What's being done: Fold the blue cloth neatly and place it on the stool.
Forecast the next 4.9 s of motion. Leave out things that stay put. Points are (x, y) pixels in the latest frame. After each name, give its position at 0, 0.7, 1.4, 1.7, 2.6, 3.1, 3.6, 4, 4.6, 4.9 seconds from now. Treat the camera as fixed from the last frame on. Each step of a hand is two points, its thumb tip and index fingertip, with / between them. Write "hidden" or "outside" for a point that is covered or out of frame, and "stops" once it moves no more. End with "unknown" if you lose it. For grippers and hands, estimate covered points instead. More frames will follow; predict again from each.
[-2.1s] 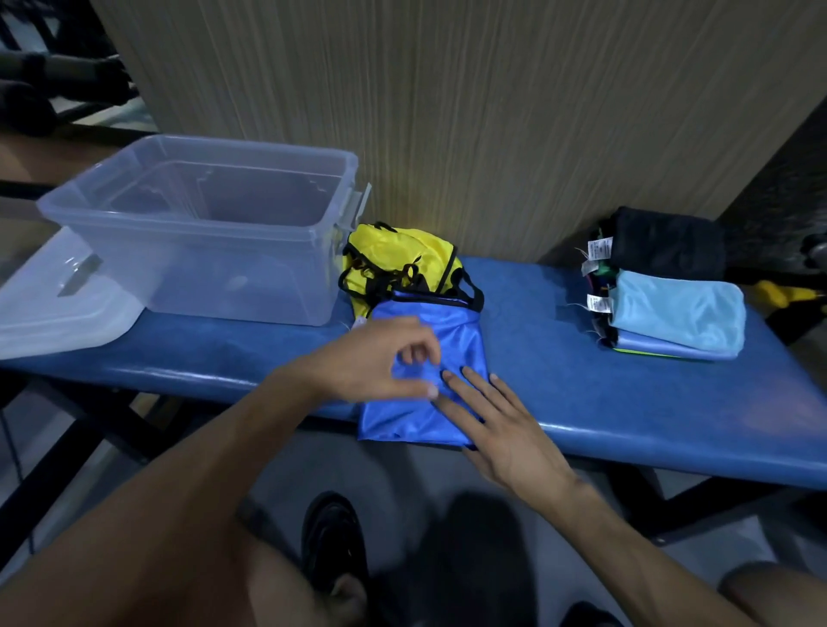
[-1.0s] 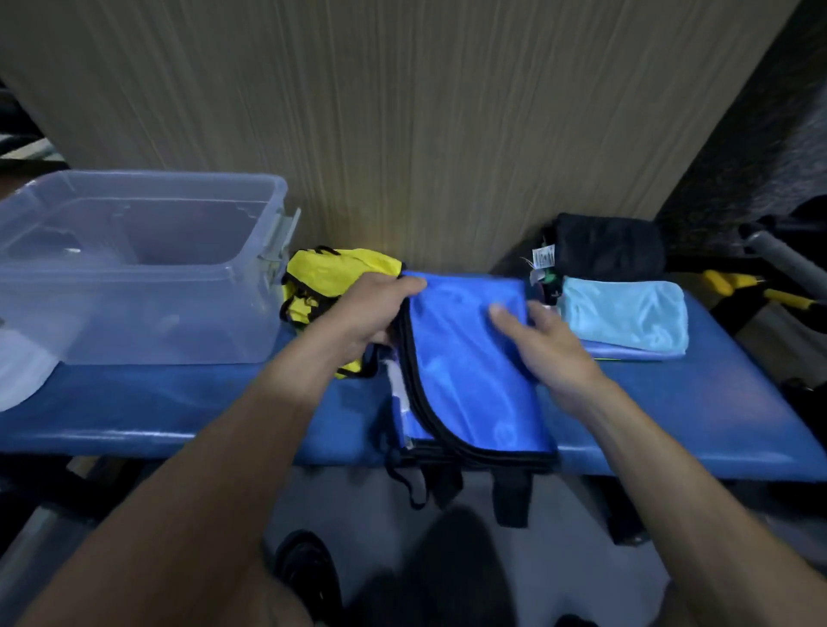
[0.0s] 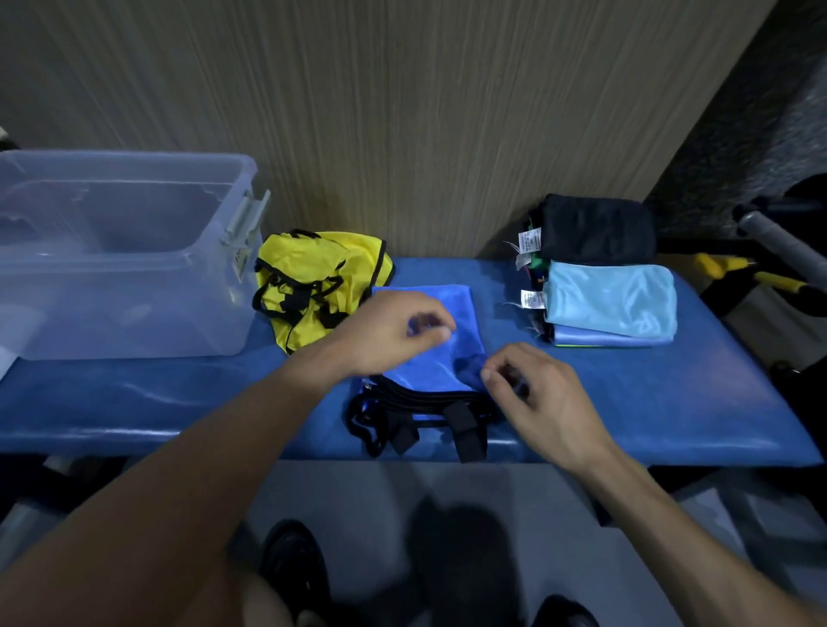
left hand: (442, 332)/(448, 325) (454, 383)/(463, 383) (450, 411)/(443, 414) (447, 398)/(444, 414) (376, 440)/(340, 393) (356, 433)/(349, 434) (378, 430)/(383, 418) (399, 457)/(403, 423) (384, 397)/(377, 410) (379, 368)/(358, 381)
right hand: (488, 372)/(489, 380) (453, 478)/(468, 466) (477, 381)/(472, 386) (459, 385)/(468, 381) (427, 446)/(425, 368) (415, 430)/(421, 366) (413, 423)/(420, 366) (414, 424)/(424, 369) (405, 426)/(411, 377) (411, 432)/(428, 378)

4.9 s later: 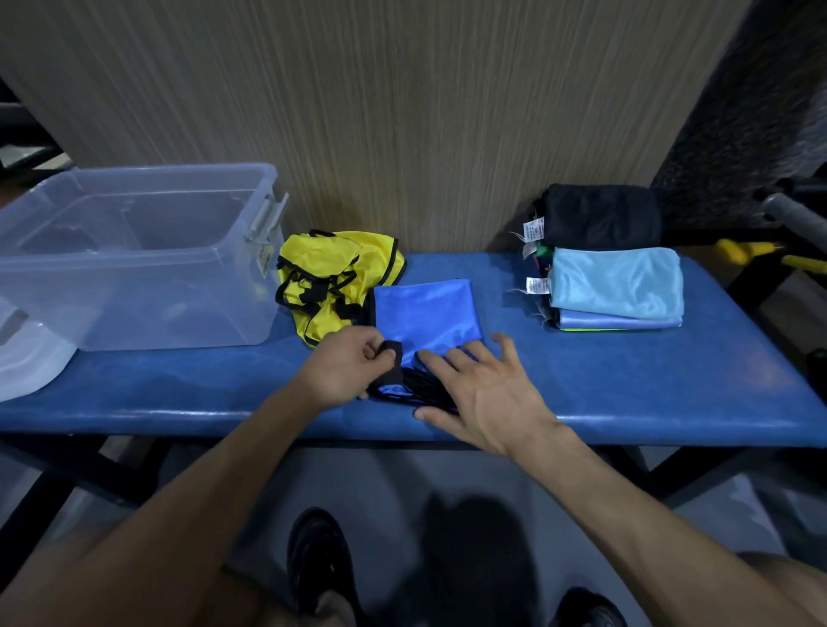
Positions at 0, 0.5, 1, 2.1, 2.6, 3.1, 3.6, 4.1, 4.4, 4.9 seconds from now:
royal blue cloth with black trim: (428, 334) (426, 335) (424, 331) (428, 343) (429, 344) (430, 343) (437, 340) (463, 337) (516, 306) (606, 188)
left hand: (390, 351)/(370, 363) (397, 364)/(396, 359) (384, 370)/(395, 363) (381, 312)/(370, 351) (368, 325)/(388, 309) (413, 307)/(411, 303) (416, 303)/(420, 310) (453, 296)/(432, 327) (498, 272)/(509, 285) (577, 158)/(567, 144)
right hand: (419, 408)/(437, 360) (452, 423)/(450, 374) (468, 398)/(458, 373) (478, 321)/(482, 310) (476, 319)/(476, 324) (467, 300)/(476, 313) (462, 289)/(464, 308) (504, 281)/(499, 291) (580, 254)/(572, 259) (653, 168)/(643, 158)

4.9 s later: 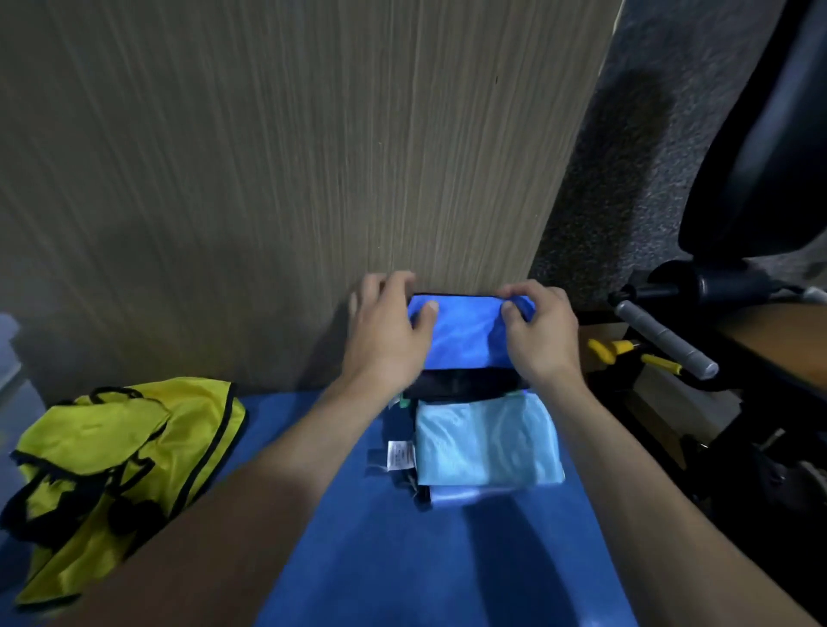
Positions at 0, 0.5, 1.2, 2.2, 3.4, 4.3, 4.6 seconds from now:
royal blue cloth with black trim: (465, 331) (458, 334) (452, 341) (440, 356) (459, 350) (459, 345) (465, 343)
folded black cloth: (463, 383) (463, 383) (463, 383) (463, 383) (463, 383) (463, 383) (479, 390)
folded light blue cloth: (487, 442) (487, 442) (487, 442) (487, 442) (485, 595) (469, 471) (475, 458)
left hand: (428, 303)/(418, 284) (458, 350)/(459, 332) (459, 391)/(464, 354) (465, 469)/(476, 422) (435, 412)/(470, 370) (419, 406)/(461, 348) (441, 394)/(463, 336)
right hand: (509, 309)/(498, 297) (471, 335)/(465, 330) (481, 341)/(472, 314) (472, 362)/(471, 324) (473, 595)/(472, 514) (491, 472)/(473, 454) (468, 496)/(465, 434)

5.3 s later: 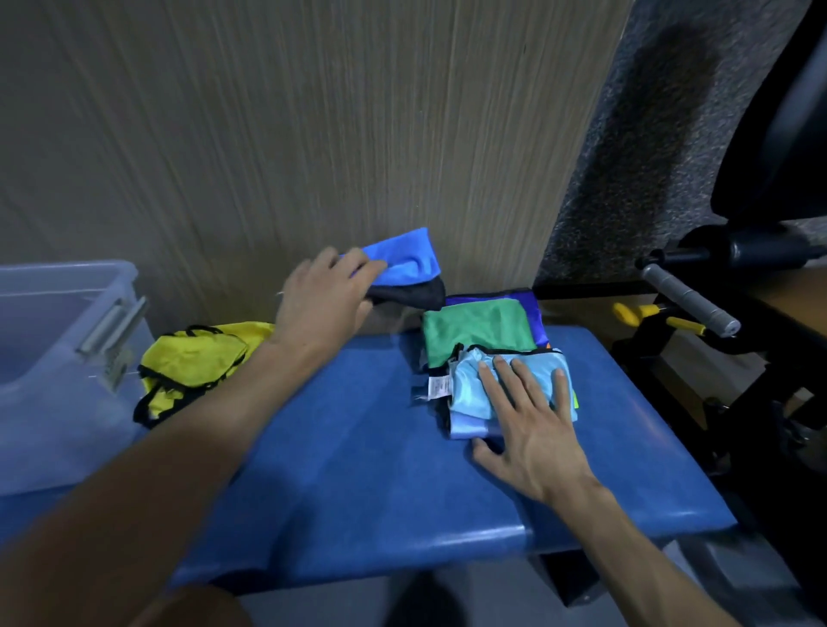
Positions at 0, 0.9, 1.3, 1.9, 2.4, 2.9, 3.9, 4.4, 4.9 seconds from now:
royal blue cloth with black trim: (390, 261) (362, 334) stops
folded black cloth: (404, 293) (355, 369) (355, 369) (355, 369) (355, 369) (355, 369) (355, 369) hidden hidden
folded light blue cloth: (504, 383) (516, 379) (516, 379) (516, 379) (516, 379) (516, 379) (508, 380) (415, 344) (302, 404)
folded green cloth: (477, 327) (477, 327) (492, 317) (513, 310) (410, 386) (383, 404) (330, 442) stops
left hand: (359, 302)/(373, 265) (428, 362)/(447, 324) (444, 347)/(476, 315) (473, 314)/(505, 303) (356, 403)/(395, 376) (336, 439)/(392, 397) (458, 411)/(483, 376) (379, 352)/(411, 325) (362, 432)/(371, 408)
right hand: (479, 445)/(489, 372) (491, 428)/(489, 361) (501, 424)/(500, 359) (502, 426)/(500, 359) (498, 428)/(497, 364) (494, 437)/(497, 368) (516, 421)/(518, 361) (480, 364)/(452, 318) (372, 406)/(388, 370)

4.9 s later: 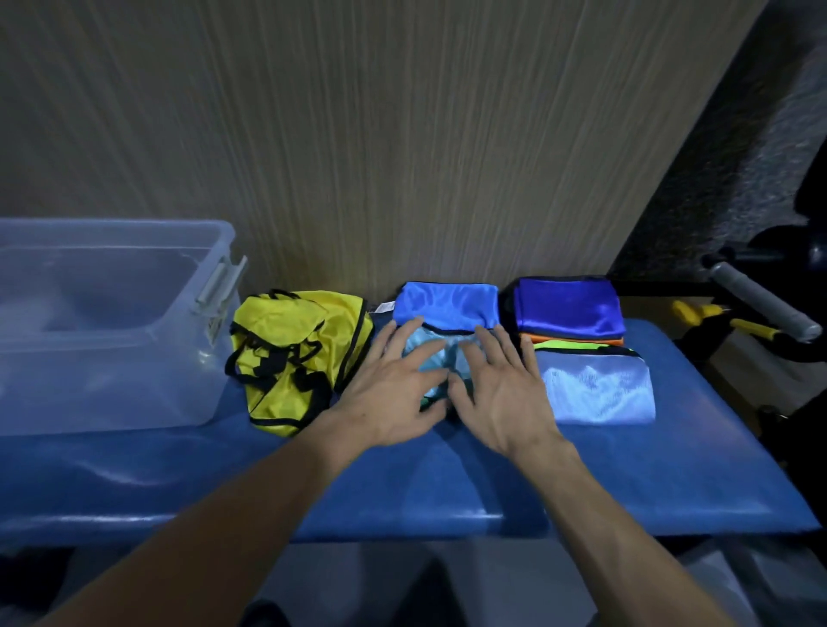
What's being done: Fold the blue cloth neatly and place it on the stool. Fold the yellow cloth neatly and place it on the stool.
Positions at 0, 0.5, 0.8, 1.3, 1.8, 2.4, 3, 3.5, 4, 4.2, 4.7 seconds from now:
yellow cloth with black trim: (297, 352) (297, 352) (297, 352) (303, 353) (232, 318) (170, 236) (289, 380) (232, 411) (213, 352) (277, 360) (222, 381)
folded light blue cloth: (443, 359) (432, 366) (429, 412) stops
left hand: (445, 402)/(448, 381) (449, 403)/(460, 359) (434, 395)/(446, 353) (284, 342)/(280, 337) (138, 87)/(165, 104) unknown
right hand: (458, 377)/(465, 346) (465, 379)/(476, 351) (467, 386)/(475, 351) (422, 400)/(420, 356) (318, 392)/(381, 299) (319, 194)/(297, 201) (313, 160)/(293, 178) (237, 205)/(265, 158) (436, 348)/(421, 358) (442, 302)/(414, 324) (287, 138)/(239, 148)

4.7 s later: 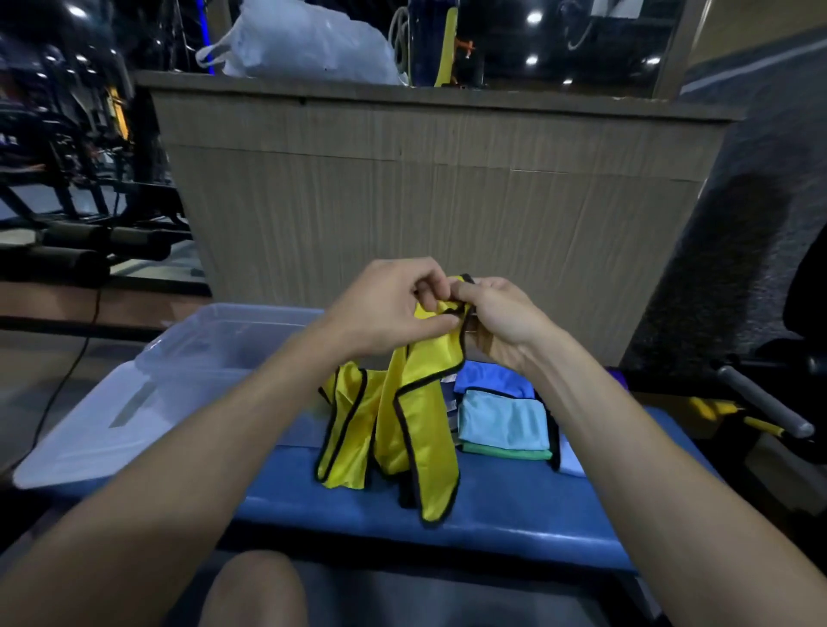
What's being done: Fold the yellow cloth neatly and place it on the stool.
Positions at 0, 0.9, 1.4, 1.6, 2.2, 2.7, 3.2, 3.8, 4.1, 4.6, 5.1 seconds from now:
yellow cloth with black trim: (404, 394) (374, 396) (374, 398) (372, 396) (374, 377) (421, 353) (495, 444) (473, 408) (472, 423) (452, 411) (470, 419)
left hand: (454, 320)/(442, 302) (392, 266)/(408, 260) (393, 273)/(410, 276) (394, 264)/(410, 262) (404, 259)/(369, 283) (372, 383)/(358, 396) (445, 475)/(385, 464) (325, 275)/(334, 293) (319, 241)/(309, 229) (317, 221)/(330, 212) (331, 259)/(326, 258)
right hand: (442, 293)/(431, 300) (438, 275)/(421, 271) (408, 282)/(427, 291) (409, 269)/(428, 284) (389, 235)/(415, 229) (528, 197)/(566, 204) (644, 273)/(667, 286) (736, 179)/(723, 189) (677, 218)/(669, 234) (654, 261)/(637, 266) (659, 262)/(653, 244)

